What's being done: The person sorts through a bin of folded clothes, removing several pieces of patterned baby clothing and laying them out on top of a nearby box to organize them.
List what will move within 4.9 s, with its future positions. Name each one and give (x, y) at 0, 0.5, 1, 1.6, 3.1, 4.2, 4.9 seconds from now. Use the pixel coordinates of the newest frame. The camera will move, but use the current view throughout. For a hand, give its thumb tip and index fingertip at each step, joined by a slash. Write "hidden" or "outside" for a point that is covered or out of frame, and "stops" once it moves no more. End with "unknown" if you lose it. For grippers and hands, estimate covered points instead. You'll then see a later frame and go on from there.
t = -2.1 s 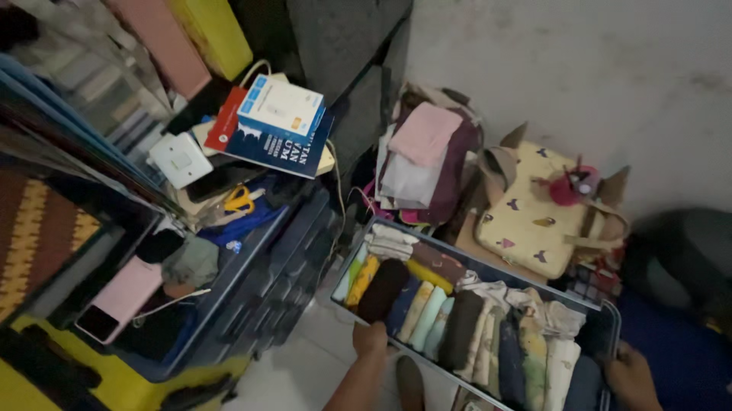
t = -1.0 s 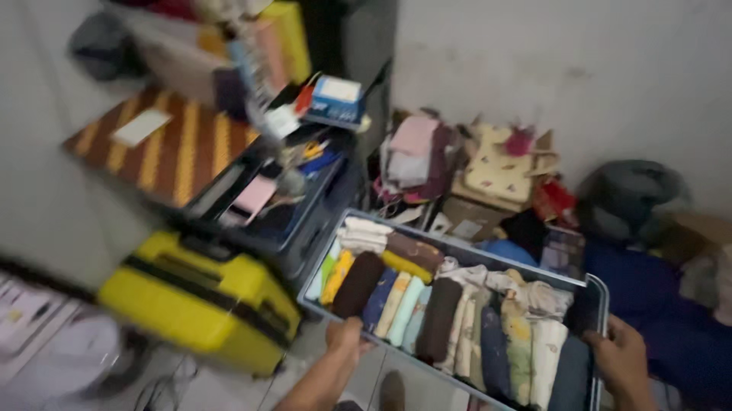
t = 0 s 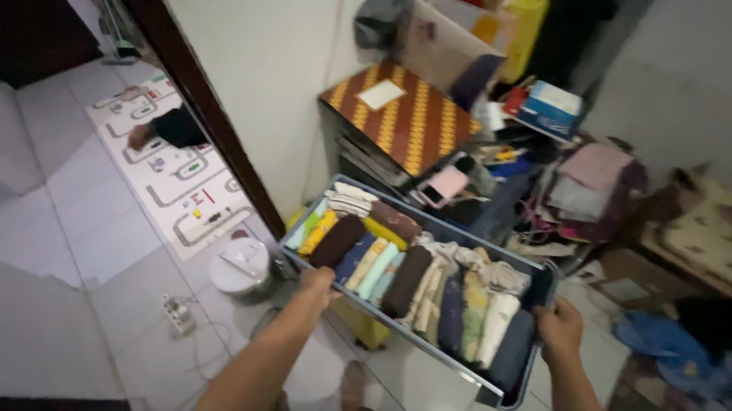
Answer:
blue plastic bin of rolled clothes: (416, 288) (387, 264) (377, 265) (371, 260) (374, 254) stops
cream patterned baby shirt with teal collar: (430, 299) (430, 299) (430, 299) (430, 299) (379, 315) (383, 285) (380, 241)
cream patterned baby pants with teal cuffs: (421, 292) (421, 292) (421, 292) (421, 292) (367, 302) (368, 273) (367, 239)
left hand: (331, 272)/(328, 272) (311, 228)/(302, 225) (306, 229)/(301, 230) (352, 237)/(342, 222) (347, 253)/(350, 243) (338, 258)/(349, 237) (376, 283)/(372, 262)
right hand: (536, 309)/(536, 304) (472, 282)/(473, 278) (456, 288)/(458, 282) (451, 265)/(480, 253) (358, 256)/(357, 253) (370, 238)/(363, 231) (372, 179)/(371, 174)

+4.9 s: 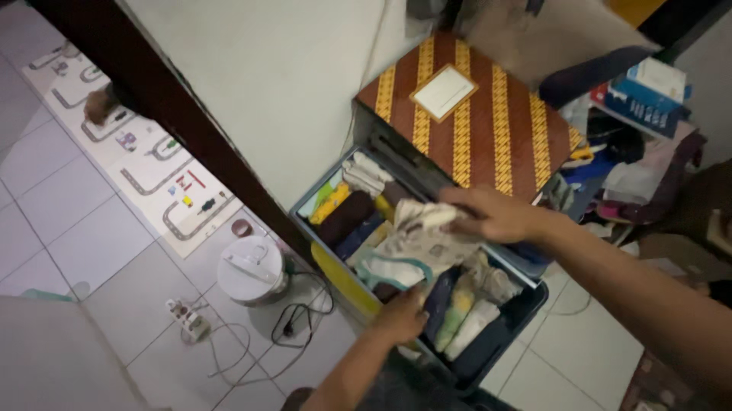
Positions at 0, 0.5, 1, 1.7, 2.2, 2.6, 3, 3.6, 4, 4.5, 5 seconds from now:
cream patterned baby shirt with teal collar: (414, 245) (469, 154) (440, 79) (516, 71) (474, 89) (472, 84) (408, 177) (385, 253) (384, 253) (393, 258) (378, 261)
cream patterned baby pants with teal cuffs: (406, 253) (455, 174) (438, 103) (431, 103) (432, 89) stops
left hand: (426, 317)/(417, 288) (401, 150)/(439, 148) (427, 90)/(450, 110) (417, 39)/(408, 22) (483, 74)/(493, 94) (491, 89)/(492, 84) (419, 147)/(430, 141) (336, 236)/(340, 224) (403, 275)/(402, 274) (339, 263)/(338, 272) (285, 303)/(291, 285)
right hand: (450, 232)/(444, 221) (518, 140)/(505, 138) (422, 124)/(468, 83) (574, 95)/(549, 81) (535, 71)/(521, 86) (509, 120)/(532, 114) (444, 243)/(482, 188) (446, 316)/(456, 303) (430, 291)/(441, 287) (396, 318)/(402, 319) (413, 333)/(424, 327)

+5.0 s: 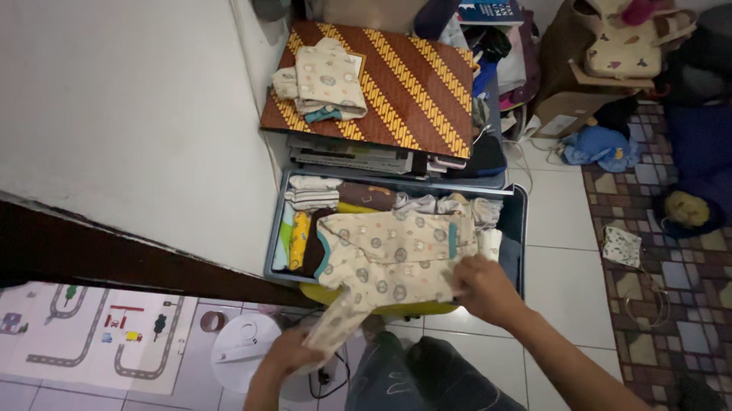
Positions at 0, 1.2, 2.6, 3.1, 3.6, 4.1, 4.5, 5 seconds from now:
cream patterned baby shirt with teal collar: (389, 260) (401, 259) (362, 216) stops
cream patterned baby pants with teal cuffs: (326, 81) (326, 81) (324, 88) (380, 83) (384, 220) (422, 235) (428, 238) (436, 199)
left hand: (323, 359)/(314, 340) (360, 187)/(354, 175) (305, 98)/(307, 100) (294, 162)/(332, 154) (340, 220)/(354, 214) (405, 236)/(418, 219) (369, 207)/(359, 183) (391, 153)/(402, 157)
right hand: (456, 296)/(460, 284) (473, 206)/(475, 203) (343, 89)/(342, 85) (440, 77)/(406, 58) (455, 231)/(459, 208) (405, 271)/(431, 221) (508, 229)/(474, 220) (521, 140)/(491, 149)

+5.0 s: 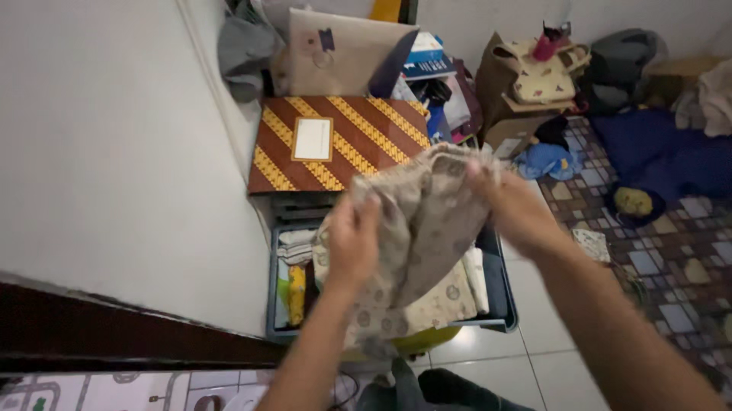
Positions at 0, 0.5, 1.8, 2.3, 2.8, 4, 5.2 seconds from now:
cream patterned baby shirt with teal collar: (429, 303) (429, 303) (429, 303) (429, 303) (429, 303) (429, 303) (362, 256)
cream patterned baby pants with teal cuffs: (417, 228) (434, 157) (436, 177) (436, 119) (380, 153) (408, 272) (385, 277)
left hand: (373, 196)/(381, 198) (337, 96)/(354, 59) (511, 22)/outside unknown
right hand: (476, 168)/(454, 179) (536, 36)/(520, 56) (475, 58)/(466, 67) (439, 177)/(426, 157) (452, 241)/(453, 243) (511, 224)/(509, 226) (456, 305)/(467, 288)

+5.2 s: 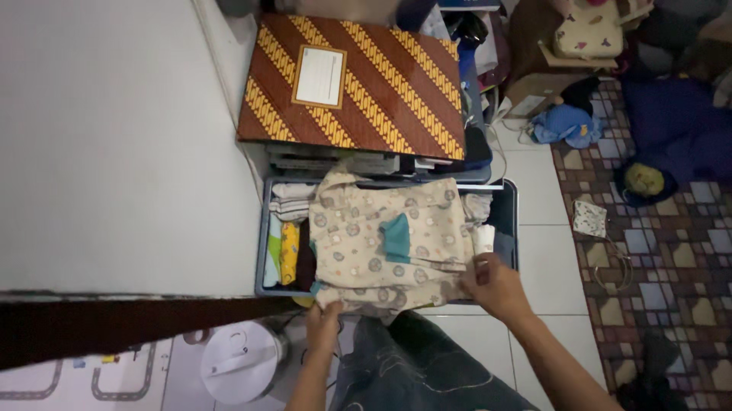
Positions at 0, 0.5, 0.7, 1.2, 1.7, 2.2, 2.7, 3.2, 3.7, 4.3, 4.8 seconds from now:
cream patterned baby shirt with teal collar: (383, 242) (387, 262) (388, 266) (396, 286) (387, 231) (384, 232) (379, 226) (379, 223) (381, 222) (382, 217) (383, 223)
left hand: (337, 302)/(334, 293) (354, 337)/(350, 339) (341, 342)/(346, 340) (296, 280)/(283, 239) (331, 247)/(316, 247) (319, 238)/(310, 236) (313, 242)/(303, 244) (314, 233)/(307, 231) (404, 267)/(410, 260) (358, 257)/(357, 251) (368, 225)/(367, 232)
right hand: (462, 280)/(477, 263) (475, 283)/(481, 274) (472, 303)/(461, 285) (474, 264)/(475, 254) (458, 228)/(460, 226) (452, 262)/(460, 262) (447, 257)/(460, 255) (453, 261)/(465, 256) (453, 257)/(467, 250) (448, 285)/(440, 248) (421, 274)/(415, 261)

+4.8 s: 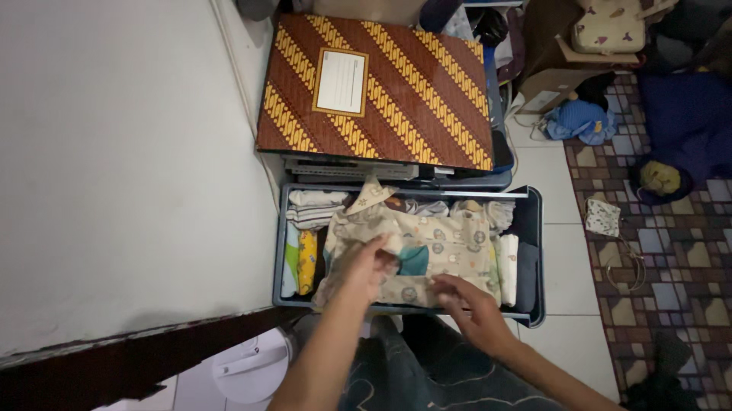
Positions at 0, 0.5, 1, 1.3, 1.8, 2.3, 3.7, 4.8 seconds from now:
cream patterned baby shirt with teal collar: (409, 253) (398, 255) (405, 256) (407, 258) (416, 257) (417, 258) (413, 270) (407, 280)
left hand: (384, 240)/(382, 246) (351, 279)/(370, 278) (317, 296)/(319, 293) (327, 291)/(316, 292) (370, 228)/(355, 198) (345, 180)/(348, 183) (336, 236)/(335, 239) (426, 288)/(431, 252)
right hand: (444, 299)/(436, 282) (443, 267)/(441, 259) (466, 274)/(465, 260) (466, 287)/(470, 272) (482, 238)/(481, 222) (486, 226)/(486, 226) (498, 266)/(505, 253) (438, 283)/(445, 249)

